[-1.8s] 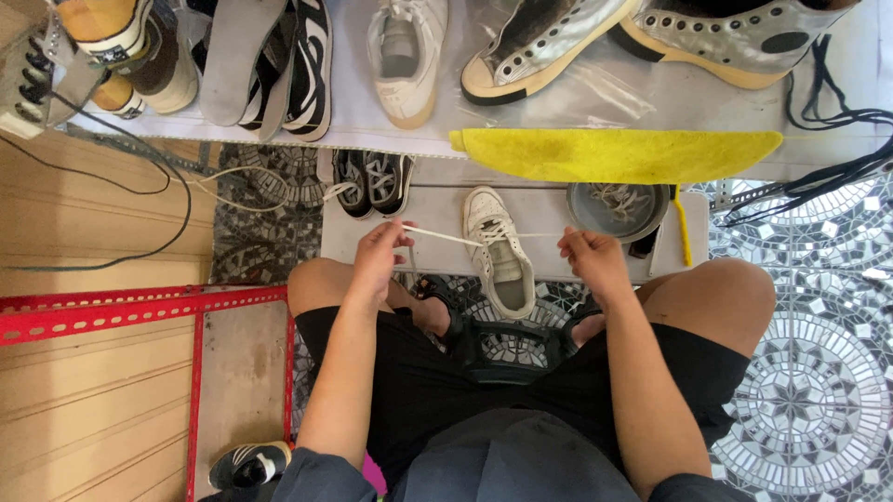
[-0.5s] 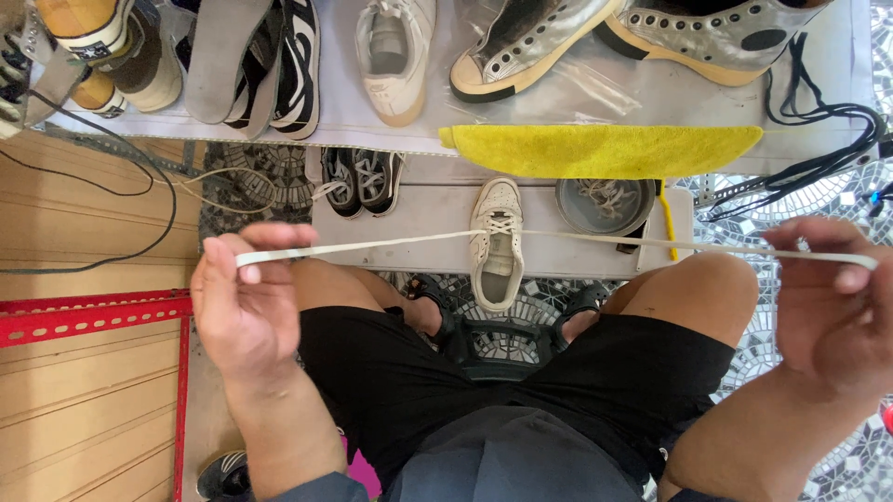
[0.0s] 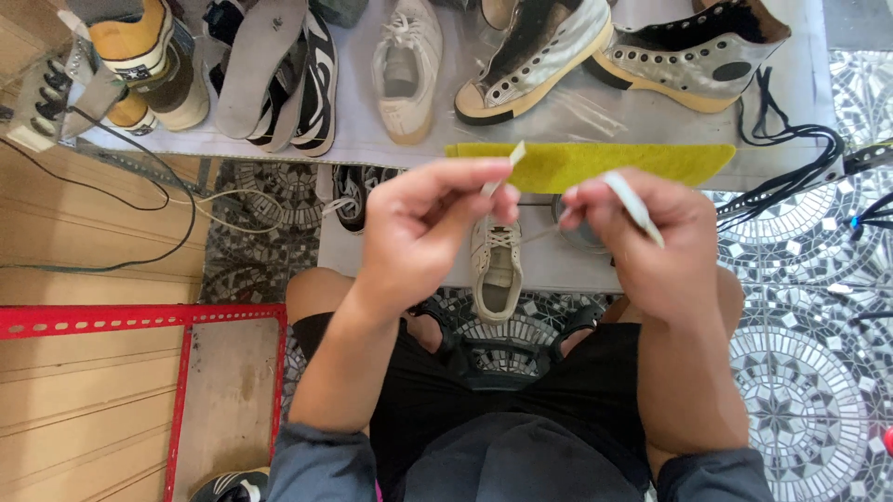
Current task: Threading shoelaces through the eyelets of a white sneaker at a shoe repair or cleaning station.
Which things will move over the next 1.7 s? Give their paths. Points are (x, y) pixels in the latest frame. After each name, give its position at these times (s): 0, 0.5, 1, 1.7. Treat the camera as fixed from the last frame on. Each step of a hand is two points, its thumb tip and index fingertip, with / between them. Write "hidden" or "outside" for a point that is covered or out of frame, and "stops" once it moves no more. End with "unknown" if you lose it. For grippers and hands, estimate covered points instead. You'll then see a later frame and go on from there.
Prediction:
white shoelace: (502, 237) (531, 230) (536, 218) (530, 220)
left hand: (490, 196)/(504, 170) (532, 151)/(535, 140) (554, 120)/(547, 113) (555, 105)/(554, 103)
right hand: (589, 198)/(571, 200) (590, 141)/(609, 98) (561, 130)/(566, 123) (556, 117)/(569, 109)

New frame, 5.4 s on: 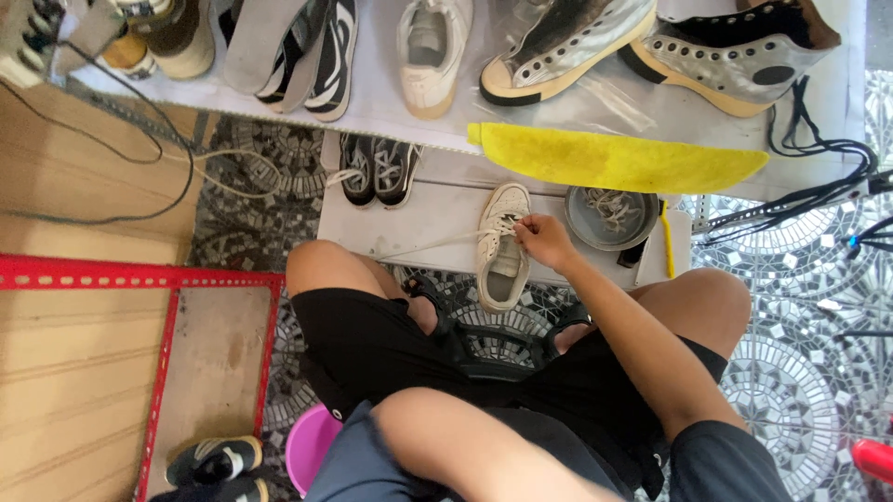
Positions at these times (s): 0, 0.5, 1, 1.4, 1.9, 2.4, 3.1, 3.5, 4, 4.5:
white shoelace: (494, 233) (504, 232) (519, 232) (516, 230) (511, 230) stops
right hand: (518, 227)/(516, 232) (527, 227)/(522, 232) (539, 217)/(534, 219) (545, 218)/(542, 219) (528, 229)/(526, 233) (515, 242)/(515, 246) (512, 247)/(513, 249) (511, 247)/(509, 247) (510, 247)/(508, 246) (507, 253)/(502, 249)

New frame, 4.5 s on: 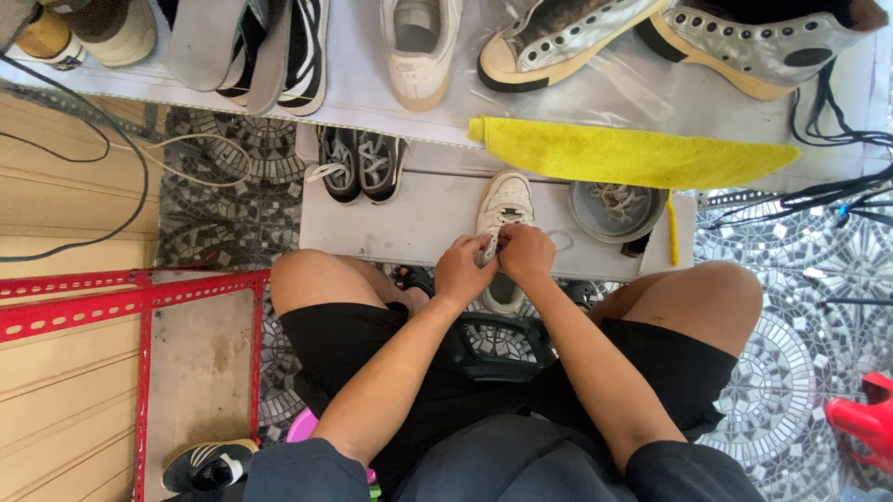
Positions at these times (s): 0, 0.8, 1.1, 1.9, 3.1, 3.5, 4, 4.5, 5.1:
left hand: (497, 257)/(490, 238) (488, 236)/(488, 235) (489, 234)/(486, 238) (491, 235)/(487, 239) (481, 237)/(480, 240) stops
right hand: (505, 245)/(500, 241) (506, 239)/(502, 236) (504, 240)/(502, 235) (498, 241)/(501, 238) (498, 245)/(502, 242) (501, 243)/(507, 244) (503, 238)/(511, 239) (508, 235)/(515, 238) (520, 228)/(531, 233)

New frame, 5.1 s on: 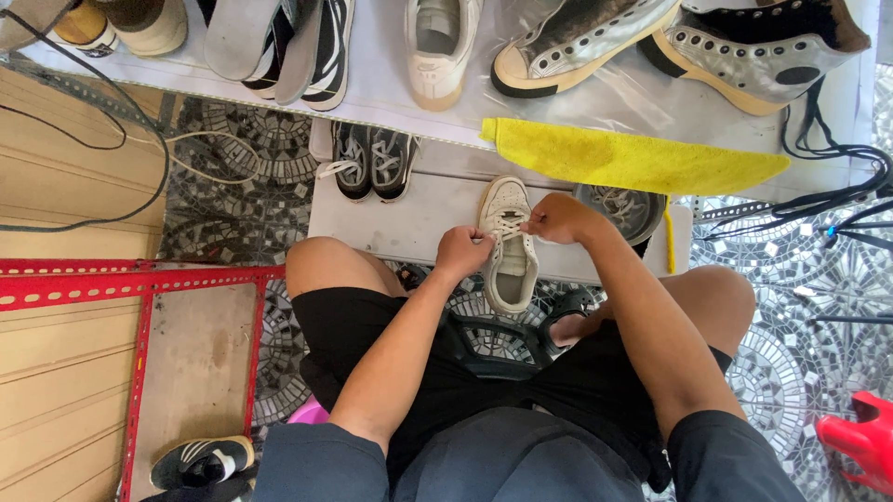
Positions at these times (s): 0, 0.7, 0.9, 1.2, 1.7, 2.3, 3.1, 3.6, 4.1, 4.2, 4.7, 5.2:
white shoelace: (509, 229) (530, 223) (529, 224) (523, 225) (522, 226) stops
right hand: (524, 227)/(534, 233) (588, 192)/(586, 198) (578, 200)/(580, 200) (569, 200)/(576, 194) (568, 199)/(570, 193) (567, 194)/(564, 189) (562, 195)/(559, 190) (549, 206)/(546, 201) (552, 203)/(549, 198) (546, 206)/(544, 201) (558, 200)/(557, 196) (544, 210)/(546, 206)

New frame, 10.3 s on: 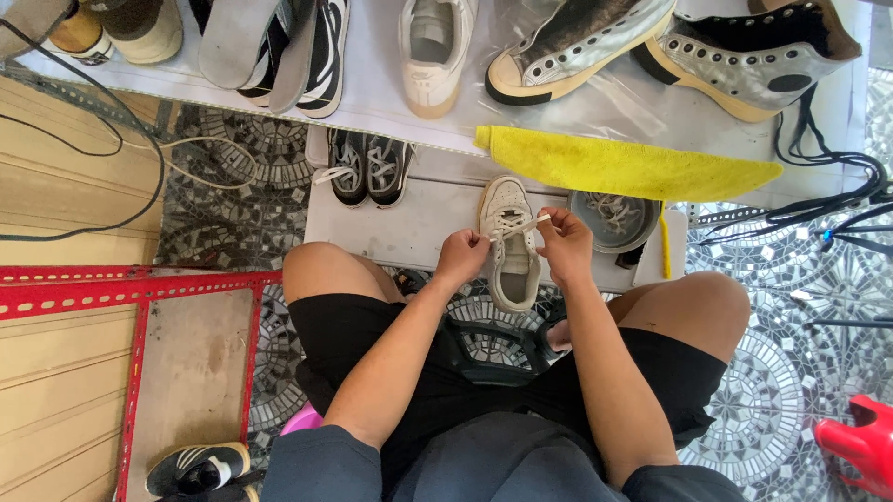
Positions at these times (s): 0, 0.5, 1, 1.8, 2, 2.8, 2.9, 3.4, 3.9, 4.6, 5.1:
right hand: (542, 213)/(542, 214) (531, 217)/(532, 214) (531, 217)/(533, 216) (534, 216)/(538, 214) (532, 216)/(543, 210) (527, 220)/(525, 216) (525, 220)/(524, 217) (522, 218)/(523, 219) (520, 220)/(521, 221) (518, 227)/(526, 222) (508, 224)/(527, 220)

